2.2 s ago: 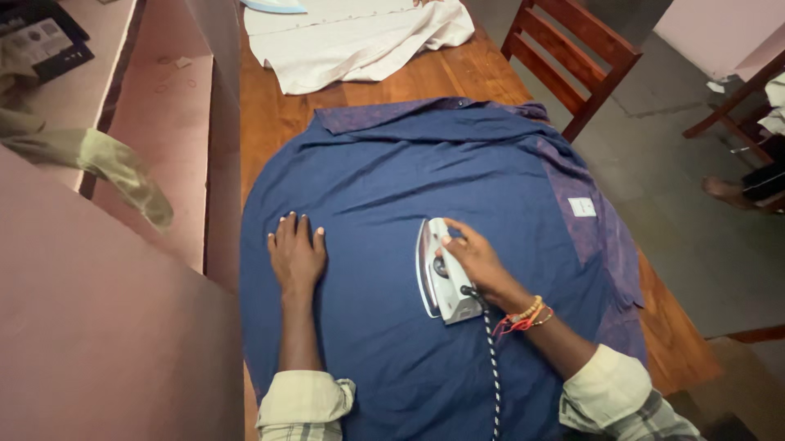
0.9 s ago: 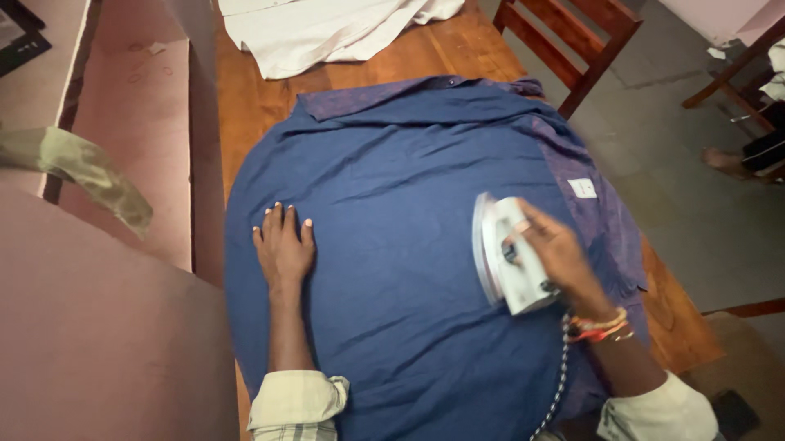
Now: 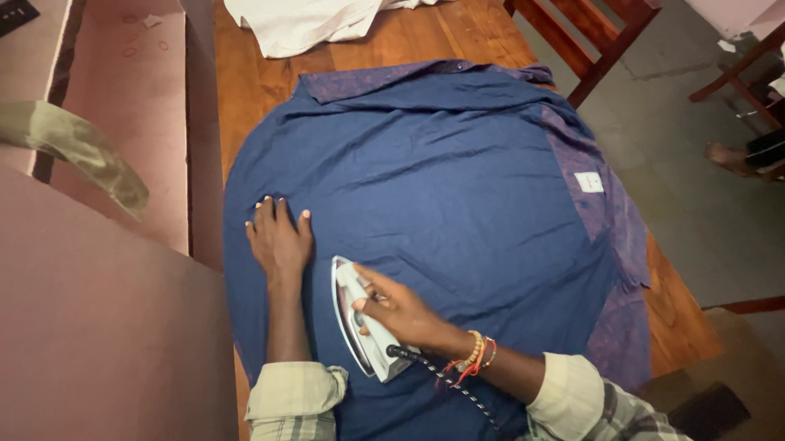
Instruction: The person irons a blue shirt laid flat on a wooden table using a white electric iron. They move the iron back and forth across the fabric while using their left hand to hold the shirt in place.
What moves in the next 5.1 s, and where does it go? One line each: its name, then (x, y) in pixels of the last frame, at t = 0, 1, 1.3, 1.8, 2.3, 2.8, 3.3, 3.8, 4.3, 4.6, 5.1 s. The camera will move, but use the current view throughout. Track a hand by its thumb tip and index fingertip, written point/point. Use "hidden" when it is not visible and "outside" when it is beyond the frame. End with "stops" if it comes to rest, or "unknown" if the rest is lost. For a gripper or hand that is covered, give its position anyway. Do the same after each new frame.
white electric iron: (365, 321) (478, 282) (510, 273) (561, 250) (415, 293) (364, 285) (460, 227) (542, 201) (465, 215) (365, 249) (374, 210)
right hand: (356, 305)/(352, 268) (486, 262)/(479, 239) (520, 254)/(515, 231) (578, 228)/(578, 211) (414, 274)/(400, 247) (353, 264)/(339, 242) (464, 205)/(456, 187) (553, 177)/(549, 162) (470, 187)/(462, 169) (356, 227)/(344, 201) (367, 188)/(362, 165)

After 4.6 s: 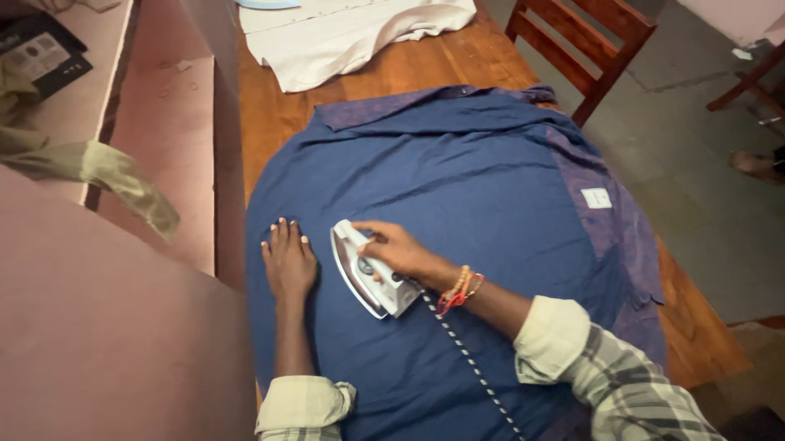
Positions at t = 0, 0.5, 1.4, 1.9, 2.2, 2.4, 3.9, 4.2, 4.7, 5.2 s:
white electric iron: (369, 271) (378, 233) (522, 187) (526, 186) (529, 186) (527, 187) (468, 255) (426, 365) (394, 384) (392, 297)
right hand: (360, 250)/(348, 226) (370, 213)/(366, 191) (528, 162)/(525, 148) (533, 159)/(531, 146) (538, 159)/(535, 146) (536, 158)/(533, 144) (469, 257)/(452, 220) (432, 363)/(396, 341) (399, 381)/(363, 361) (395, 292)/(385, 266)

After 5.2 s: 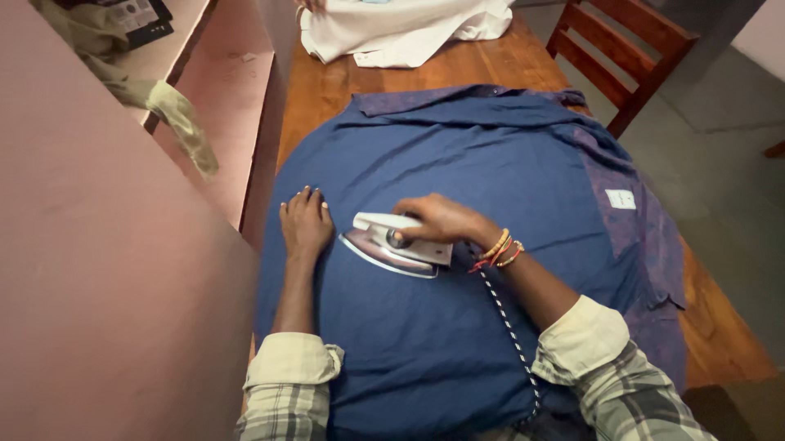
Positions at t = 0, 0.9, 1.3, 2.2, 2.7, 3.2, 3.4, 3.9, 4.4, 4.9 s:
white electric iron: (396, 245) (546, 175) (548, 170) (407, 296) (434, 210) (508, 171) (539, 170) (526, 173) (417, 255) (400, 223)
left hand: (324, 205)/(317, 190) (323, 205)/(315, 193) (323, 205)/(315, 192) (324, 205)/(315, 192) (323, 204)/(315, 192) (322, 205)/(314, 192) (322, 205)/(314, 193) (322, 204)/(314, 192) (321, 204)/(314, 191) (348, 183)/(339, 191)
right hand: (399, 238)/(395, 218) (547, 166)/(558, 152) (550, 163)/(557, 148) (414, 285)/(399, 272) (440, 196)/(435, 185) (507, 159)/(512, 153) (538, 155)/(549, 152) (527, 161)/(532, 151) (416, 242)/(407, 219) (397, 208)/(395, 190)

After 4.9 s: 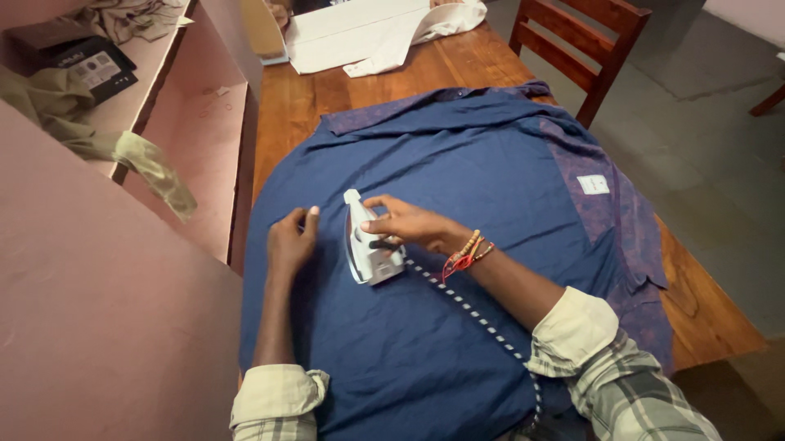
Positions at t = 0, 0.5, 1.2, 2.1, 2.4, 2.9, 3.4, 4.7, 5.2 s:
white electric iron: (370, 241) (356, 247) (250, 238) (213, 169) (403, 271) (440, 302) (422, 278) (333, 226) (277, 236)
left hand: (315, 208)/(308, 216) (361, 233)/(341, 209) (242, 234)/(240, 211) (198, 155)/(192, 112) (407, 264)/(419, 218) (448, 293)/(459, 257) (427, 264)/(431, 233) (338, 203)/(333, 191) (274, 208)/(263, 201)
right hand: (363, 228)/(363, 209) (414, 172)/(414, 163) (467, 169)/(472, 161) (469, 172)/(474, 163) (468, 171)/(471, 162) (465, 170)/(469, 162) (468, 168)/(473, 157) (452, 186)/(457, 180) (457, 190)/(461, 176)

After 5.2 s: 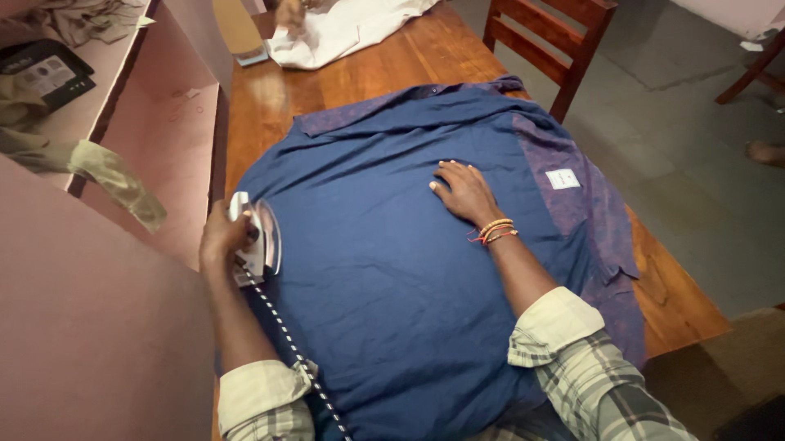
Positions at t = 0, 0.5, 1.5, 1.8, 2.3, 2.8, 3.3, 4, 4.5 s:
white electric iron: (253, 240) (262, 230) (415, 273) (398, 269) (335, 270) (298, 264) (265, 259) (240, 255) (280, 239)
left hand: (249, 212)/(237, 205) (265, 207)/(254, 190) (424, 254)/(429, 225) (400, 248)/(398, 226) (336, 248)/(327, 226) (297, 240)/(285, 225) (261, 235)/(248, 222) (232, 229)/(216, 222) (289, 224)/(279, 191)

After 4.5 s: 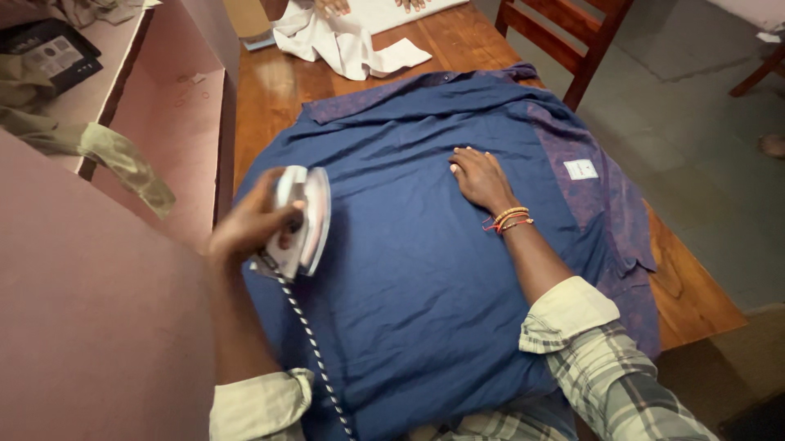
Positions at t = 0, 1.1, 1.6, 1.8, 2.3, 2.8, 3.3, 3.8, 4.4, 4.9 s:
white electric iron: (294, 223) (436, 275) (396, 240) (375, 232) (328, 227) (278, 234) (272, 237) (367, 259) (440, 302) (395, 279)
left hand: (304, 208)/(294, 175) (445, 264)/(459, 227) (395, 223)/(399, 189) (377, 216)/(373, 182) (335, 202)/(326, 182) (276, 206)/(260, 192) (280, 225)/(271, 199) (386, 246)/(380, 220) (464, 288)/(456, 272) (408, 252)/(392, 249)

